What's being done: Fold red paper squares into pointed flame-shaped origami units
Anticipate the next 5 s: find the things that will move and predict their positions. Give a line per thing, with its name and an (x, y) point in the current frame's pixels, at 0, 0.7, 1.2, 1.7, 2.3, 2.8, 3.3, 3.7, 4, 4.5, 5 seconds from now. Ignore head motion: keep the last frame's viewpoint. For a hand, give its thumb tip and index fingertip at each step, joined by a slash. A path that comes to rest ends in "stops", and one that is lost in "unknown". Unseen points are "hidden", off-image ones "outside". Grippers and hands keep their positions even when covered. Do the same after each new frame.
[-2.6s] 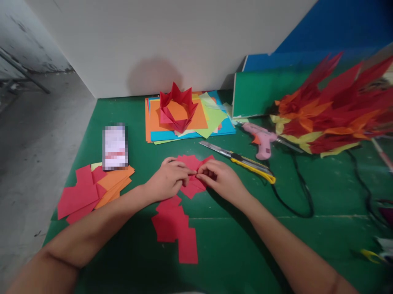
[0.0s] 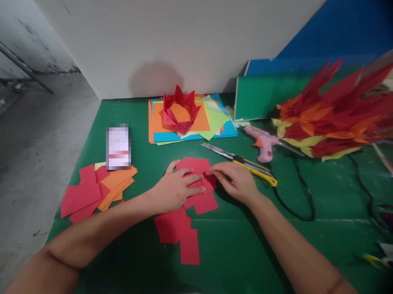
left hand: (189, 192)/(203, 190) (191, 190)/(206, 190) (201, 196)/(207, 187) (202, 200)/(208, 187) (202, 202)/(207, 188) (201, 202)/(208, 186) (200, 196)/(199, 183) (200, 197)/(200, 183) (201, 199)/(200, 176) (202, 194)/(199, 164) (199, 183)/(197, 170)
right hand: (215, 170)/(209, 173) (208, 164)/(206, 153) (205, 164)/(205, 155) (205, 165)/(200, 165) (206, 168)/(198, 166) (208, 168)/(197, 167) (204, 173)/(196, 168) (204, 173)/(196, 169) (204, 173)/(197, 169) (203, 171)/(199, 167) (200, 177)/(200, 165)

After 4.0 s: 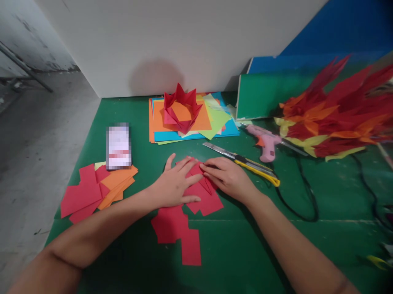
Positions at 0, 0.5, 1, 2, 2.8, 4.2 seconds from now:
loose stack of red paper squares: (203, 190) (203, 192) (208, 187) (209, 169) stops
left hand: (202, 200)/(202, 176) (204, 194)/(200, 164) (200, 183)/(198, 170) (187, 172)/(193, 178) (185, 175)/(193, 183) (184, 179)/(196, 184)
right hand: (205, 173)/(198, 169) (205, 171)/(200, 167) (202, 177)/(202, 165) (206, 180)/(200, 181) (203, 177)/(203, 180) (202, 174)/(206, 175)

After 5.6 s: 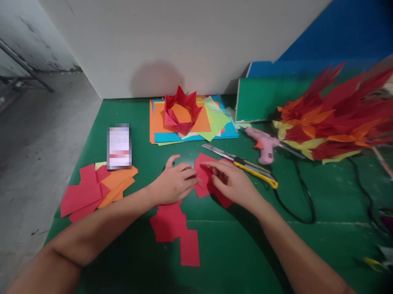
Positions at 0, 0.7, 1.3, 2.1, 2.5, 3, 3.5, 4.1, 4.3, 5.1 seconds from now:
left hand: (193, 184)/(199, 182) (197, 185)/(200, 177) (194, 183)/(197, 178) (194, 182)/(198, 178) (193, 183)/(198, 178) (192, 183)/(198, 178) (193, 182)/(197, 178) (193, 183)/(198, 177) (194, 182)/(198, 177) (194, 184)/(201, 174)
right hand: (214, 175)/(202, 165) (208, 171)/(202, 167) (204, 171)/(203, 174) (203, 178)/(199, 178) (203, 177)/(200, 179) (202, 177)/(201, 180) (207, 178)/(201, 177) (212, 177)/(203, 178) (213, 177)/(204, 178) (213, 176)/(207, 176)

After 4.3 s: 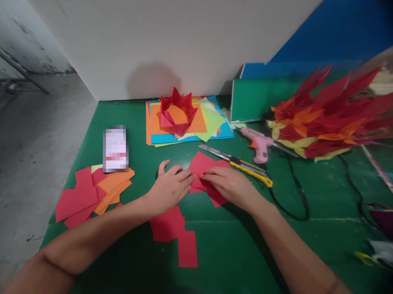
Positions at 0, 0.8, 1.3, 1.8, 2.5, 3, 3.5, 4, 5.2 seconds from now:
loose stack of red paper squares: (205, 176) (205, 176) (205, 176) (205, 176) (203, 173) (197, 167) stops
left hand: (191, 183)/(195, 178) (191, 185)/(198, 174) (191, 184)/(195, 178) (191, 184)/(195, 177) (189, 183)/(191, 178) (192, 181)/(185, 180) (191, 180)/(188, 182) stops
right hand: (210, 177)/(201, 178) (209, 177)/(204, 177) (209, 178)/(204, 180) (208, 178)/(198, 177) (215, 173)/(204, 175) (201, 182)/(197, 176) (199, 176)/(193, 170) (204, 172)/(196, 167) (196, 175)/(197, 180)

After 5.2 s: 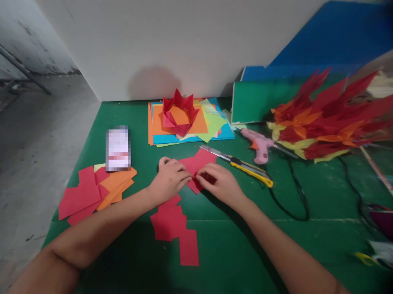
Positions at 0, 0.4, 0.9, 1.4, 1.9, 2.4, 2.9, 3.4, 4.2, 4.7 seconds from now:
left hand: (192, 176)/(190, 179) (193, 175)/(190, 177) (191, 173)/(189, 176) (190, 173)/(190, 176) (181, 173)/(192, 176) (185, 181)/(190, 180) (185, 181)/(190, 180) (192, 176)/(189, 176) (192, 171)/(188, 172) (193, 172)/(187, 176)
right hand: (198, 175)/(198, 179) (197, 175)/(198, 179) (198, 176)/(200, 180) (198, 175)/(199, 179) (199, 175)/(197, 178) (196, 177)/(197, 176) (204, 178)/(194, 172) (203, 178)/(198, 172) (198, 174)/(197, 174) (195, 174)/(198, 175)

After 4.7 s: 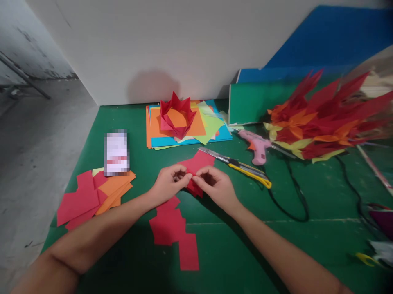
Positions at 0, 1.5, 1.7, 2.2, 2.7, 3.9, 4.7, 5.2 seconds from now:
left hand: (192, 175)/(186, 179) (191, 179)/(184, 186) (191, 180)/(184, 185) (191, 173)/(190, 182) (193, 177)/(194, 177) (188, 168)/(194, 174) (192, 173)/(196, 175) (192, 171)/(191, 174)
right hand: (194, 176)/(197, 177) (197, 177)/(195, 179) (195, 179)/(193, 179) (196, 181)/(192, 178) (196, 179)/(193, 181) (197, 180)/(188, 174) (196, 175)/(197, 176) (197, 175)/(198, 180)

